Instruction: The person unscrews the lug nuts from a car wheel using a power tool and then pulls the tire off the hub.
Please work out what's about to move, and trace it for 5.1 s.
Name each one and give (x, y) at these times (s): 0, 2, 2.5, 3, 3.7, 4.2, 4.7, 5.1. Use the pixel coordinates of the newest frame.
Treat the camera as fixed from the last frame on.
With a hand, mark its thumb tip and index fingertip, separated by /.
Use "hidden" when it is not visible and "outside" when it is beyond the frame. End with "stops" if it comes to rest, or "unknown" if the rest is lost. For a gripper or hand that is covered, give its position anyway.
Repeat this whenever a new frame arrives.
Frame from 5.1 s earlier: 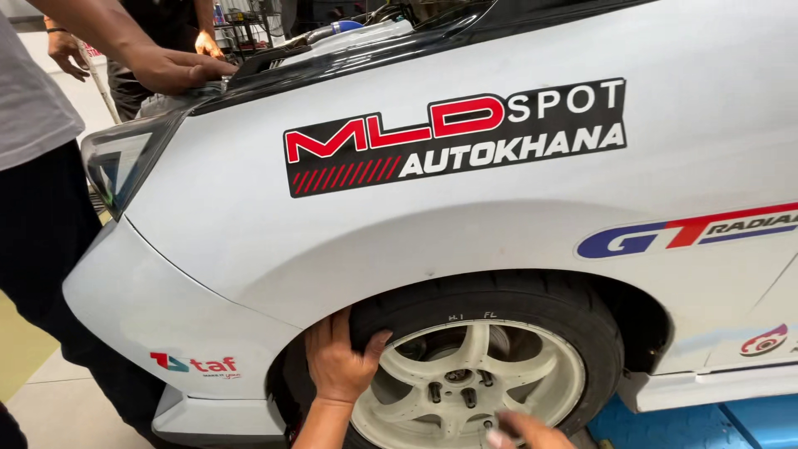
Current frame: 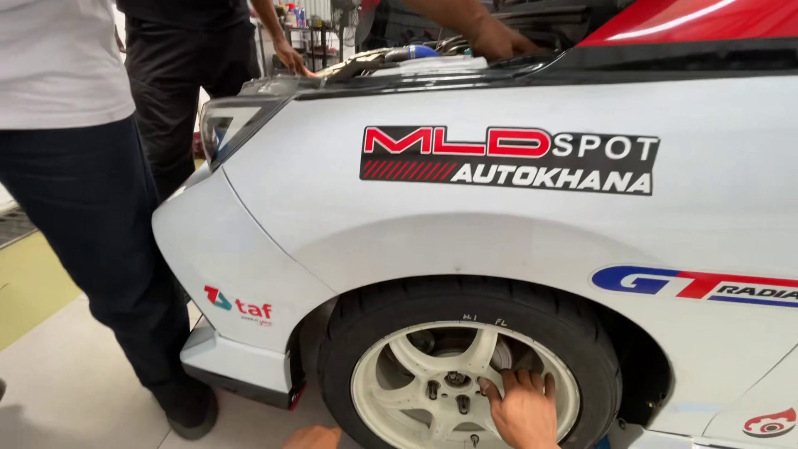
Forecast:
left hand: outside/(334, 443) outside/(328, 446) (203, 355)/(171, 322) (270, 445)/(252, 440) (277, 439)/(261, 426) (275, 439)/(262, 423) (275, 441)/(261, 420) (279, 445)/(263, 431)

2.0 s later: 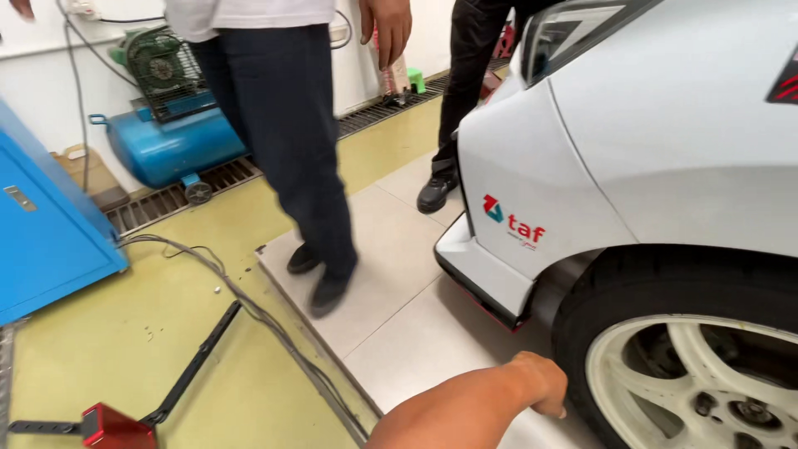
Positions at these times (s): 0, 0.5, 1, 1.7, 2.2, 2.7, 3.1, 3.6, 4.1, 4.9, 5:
left hand: (568, 414)/(548, 397) (473, 266)/(453, 229) (496, 363)/(480, 351) (503, 363)/(489, 344) (501, 362)/(490, 341) (501, 363)/(490, 339) (502, 368)/(489, 348) (501, 366)/(486, 345) (496, 362)/(488, 338) (494, 369)/(486, 345) (493, 372)/(486, 349)

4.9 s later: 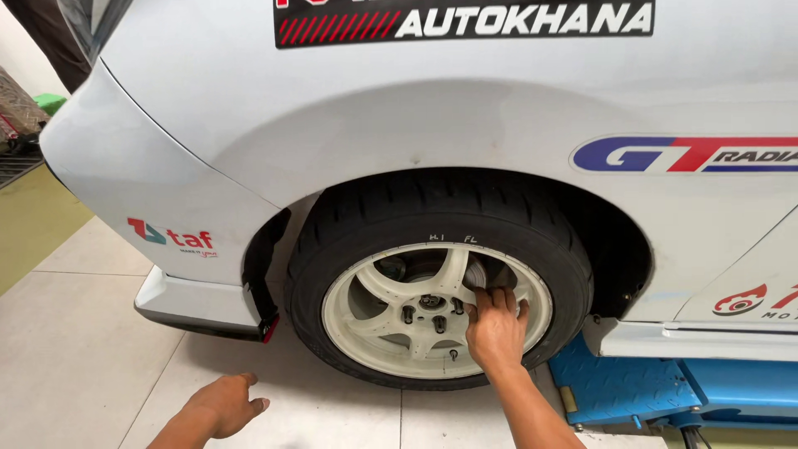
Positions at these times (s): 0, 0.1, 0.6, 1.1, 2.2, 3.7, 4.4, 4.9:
left hand: (264, 399)/(251, 378) (266, 402)/(253, 381) (273, 410)/(260, 389) (314, 426)/(305, 401) (323, 438)/(312, 425) (311, 436)/(300, 431) (314, 435)/(303, 420) (316, 436)/(303, 424)
right hand: (471, 307)/(479, 293) (472, 307)/(480, 293) (472, 305)/(481, 290) (458, 299)/(479, 291) (462, 300)/(475, 289) (463, 314)/(472, 282) (460, 321)/(477, 282) (454, 318)/(472, 279)

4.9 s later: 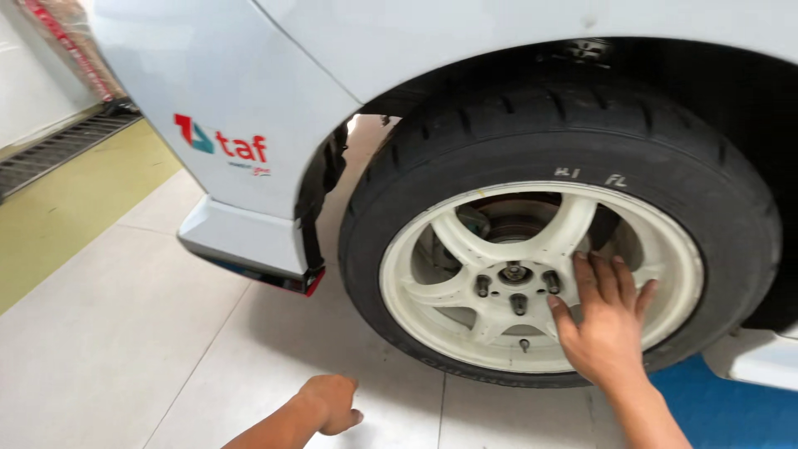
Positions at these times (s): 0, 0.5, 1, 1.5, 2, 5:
left hand: (361, 415)/(345, 398) (358, 414)/(343, 400) (355, 413)/(342, 400) (359, 410)/(348, 400) (362, 403)/(352, 389) outside
right hand: (551, 301)/(581, 256) (553, 299)/(579, 256) (554, 300)/(577, 258) (565, 308)/(578, 262) (556, 312)/(583, 263) outside

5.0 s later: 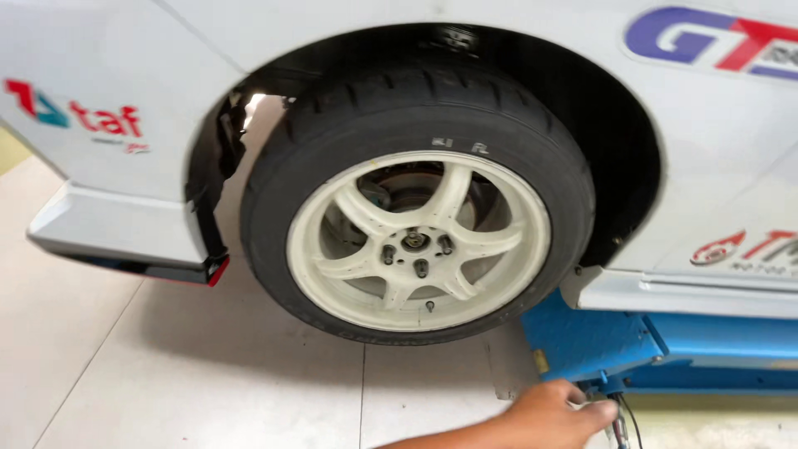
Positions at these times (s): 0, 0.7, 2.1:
cordless impact wrench: hidden (444, 374) (415, 352)
left hand: (611, 397)/(581, 406) (416, 281)/(426, 304) (404, 266)/(404, 281)
right hand: (716, 395)/(704, 411) (449, 391)/(461, 354) (427, 368)/(435, 349)

